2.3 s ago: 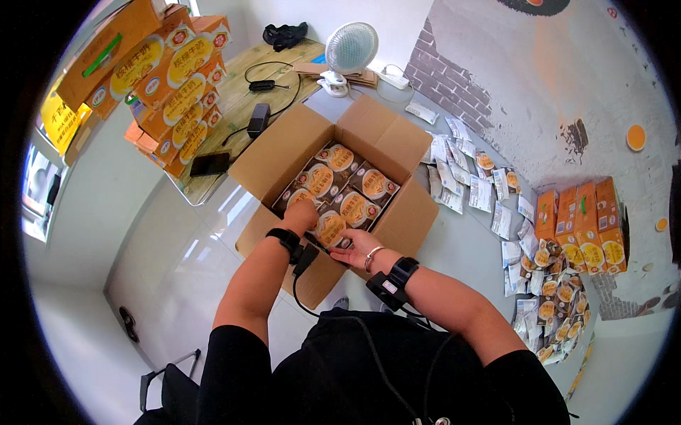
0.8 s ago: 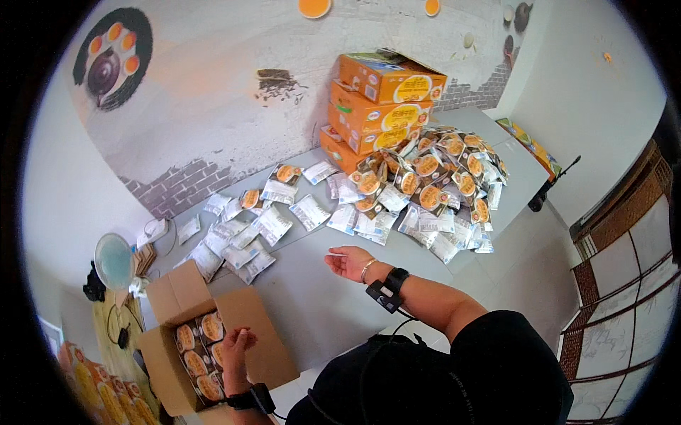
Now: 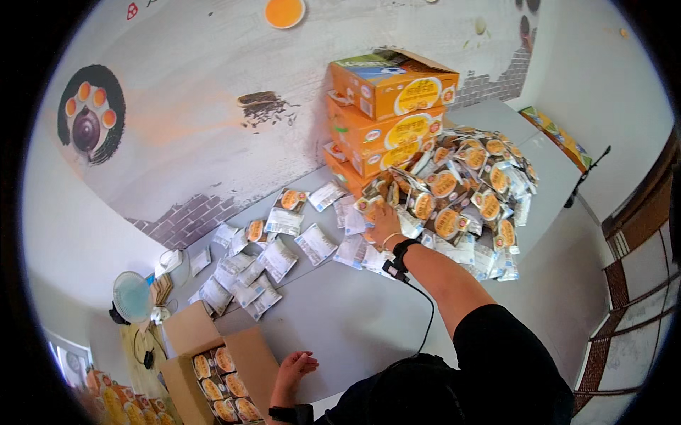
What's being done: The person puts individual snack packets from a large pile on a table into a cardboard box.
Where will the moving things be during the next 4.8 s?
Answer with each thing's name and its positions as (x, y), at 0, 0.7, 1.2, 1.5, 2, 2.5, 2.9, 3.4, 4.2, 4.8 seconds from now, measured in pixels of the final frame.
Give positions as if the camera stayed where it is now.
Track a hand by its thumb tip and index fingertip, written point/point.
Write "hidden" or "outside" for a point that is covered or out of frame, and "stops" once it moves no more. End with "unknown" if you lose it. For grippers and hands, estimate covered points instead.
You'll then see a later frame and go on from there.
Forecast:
brown and orange snack packet: (368, 205) (336, 288) (332, 344) (334, 343) (335, 341) (335, 340) (335, 339) (339, 340) (313, 344) (253, 376)
left hand: (303, 355)/(310, 355) (312, 356)/(313, 354) (351, 354)/(329, 334) unknown
right hand: (368, 230)/(375, 205) (355, 299)/(340, 273) (350, 354)/(333, 332) stops

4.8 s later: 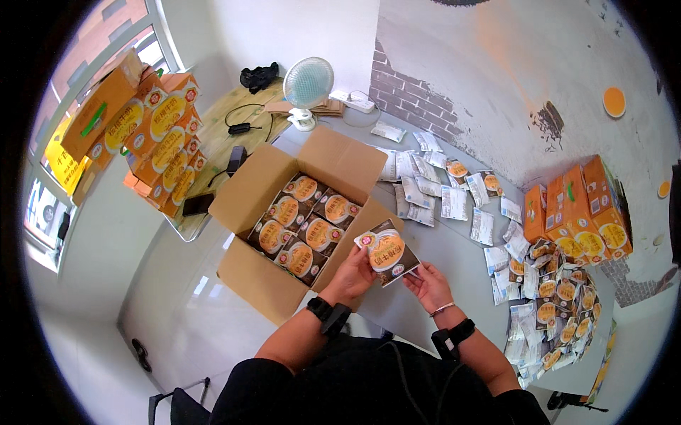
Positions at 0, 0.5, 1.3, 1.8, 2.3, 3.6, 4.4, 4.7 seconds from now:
brown and orange snack packet: (386, 252) (321, 218) (288, 194) (283, 195) (298, 195) (292, 199) stops
brown and orange snack packet with white back: (530, 280) (530, 280) (530, 280) (530, 280) (530, 280) (529, 279) (495, 281) (471, 276)
left hand: (364, 245)/(374, 239) (301, 214)/(317, 211) (288, 205)/(288, 199) (274, 194)/(276, 190) (291, 194)/(300, 193) (378, 255)/(391, 260) (408, 273)/(419, 279) (418, 274)/(428, 287)
right hand: (423, 267)/(417, 264) (426, 267)/(416, 265) (462, 293)/(455, 289) (476, 294)/(470, 291) (503, 295)/(499, 292) (522, 287)/(517, 288) (495, 291)/(492, 287) (471, 290)/(465, 288)

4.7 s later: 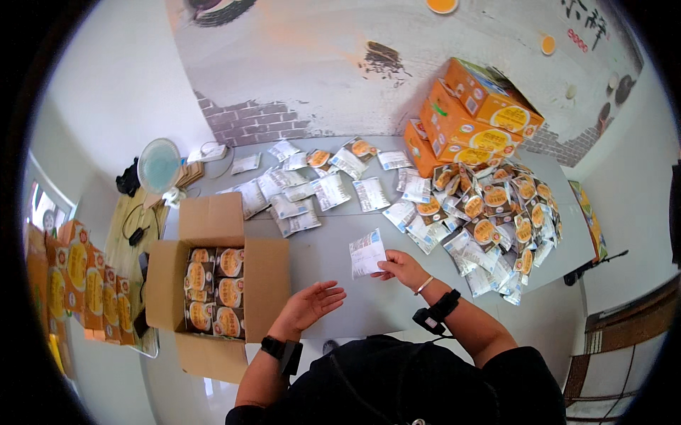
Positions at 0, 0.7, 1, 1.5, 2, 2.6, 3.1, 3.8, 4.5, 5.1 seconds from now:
brown and orange snack packet with white back: (367, 254) (308, 301) (298, 301) (257, 301) (199, 309) (192, 314) (197, 303) stops
left hand: (317, 282)/(336, 286) (299, 285)/(321, 285) (297, 289)/(311, 284) (257, 294)/(268, 286) (194, 306)/(203, 295) (195, 308)/(200, 308) (197, 306)/(189, 301) (183, 306)/(179, 305) (211, 299)/(215, 293) (234, 302)/(242, 294)
right hand: (380, 264)/(375, 265) (348, 314)/(343, 307) (340, 312)/(340, 306) (330, 306)/(327, 304) (334, 303)/(331, 301) (339, 303)/(338, 300) (339, 300)/(338, 298) (361, 281)/(360, 281) (418, 213)/(416, 213) (420, 206)/(416, 207)

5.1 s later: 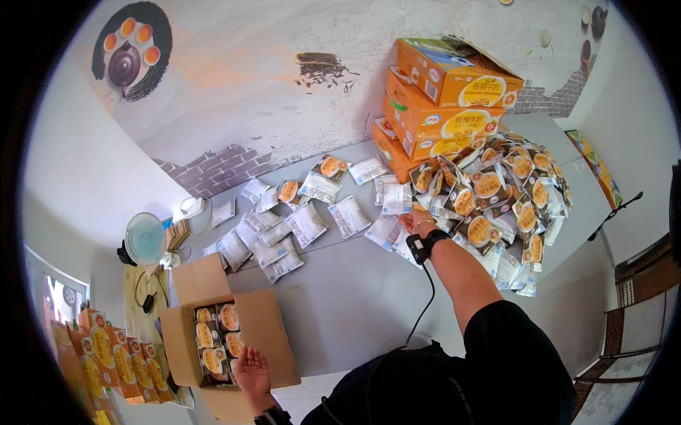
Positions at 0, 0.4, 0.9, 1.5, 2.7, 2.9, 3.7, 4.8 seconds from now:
brown and orange snack packet with white back: (397, 199) (393, 197) (380, 225) (306, 334) (258, 359) (241, 353) (230, 325) (230, 334)
left hand: (239, 357)/(244, 348) (249, 357)/(254, 349) (264, 346)/(276, 339) (300, 333)/(321, 332) (251, 344)/(261, 334) (231, 345)/(237, 333) (235, 330)/(232, 326) (214, 345)/(223, 348)
right hand: (408, 212)/(403, 213) (403, 206)/(401, 207) (390, 219)/(394, 219) (329, 316)/(336, 310) (309, 375)/(302, 372) (314, 368)/(309, 364) (348, 354)/(347, 349) (426, 259)/(423, 257)

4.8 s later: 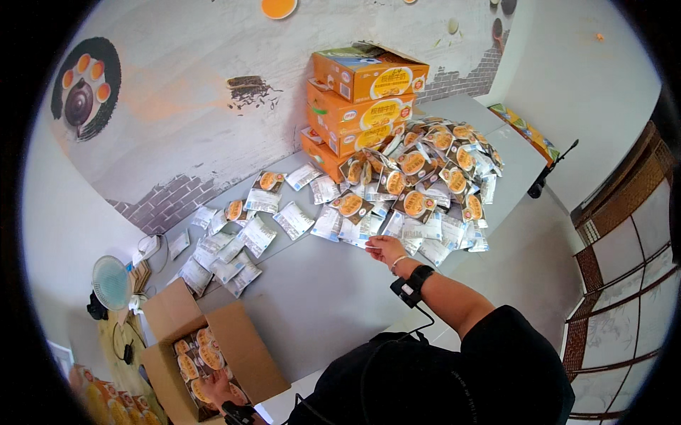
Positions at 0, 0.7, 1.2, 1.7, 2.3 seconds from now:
brown and orange snack packet: (350, 205) (350, 205) (347, 202) (341, 213) (283, 301)
left hand: (199, 376)/(208, 376) (217, 382)/(218, 369) (229, 381)/(231, 370) (239, 369)/(242, 359) (259, 356)/(269, 346)
right hand: (372, 240)/(369, 240) (370, 212)/(370, 214) (359, 198)/(361, 202) (356, 210)/(356, 216) (311, 277)/(312, 284)

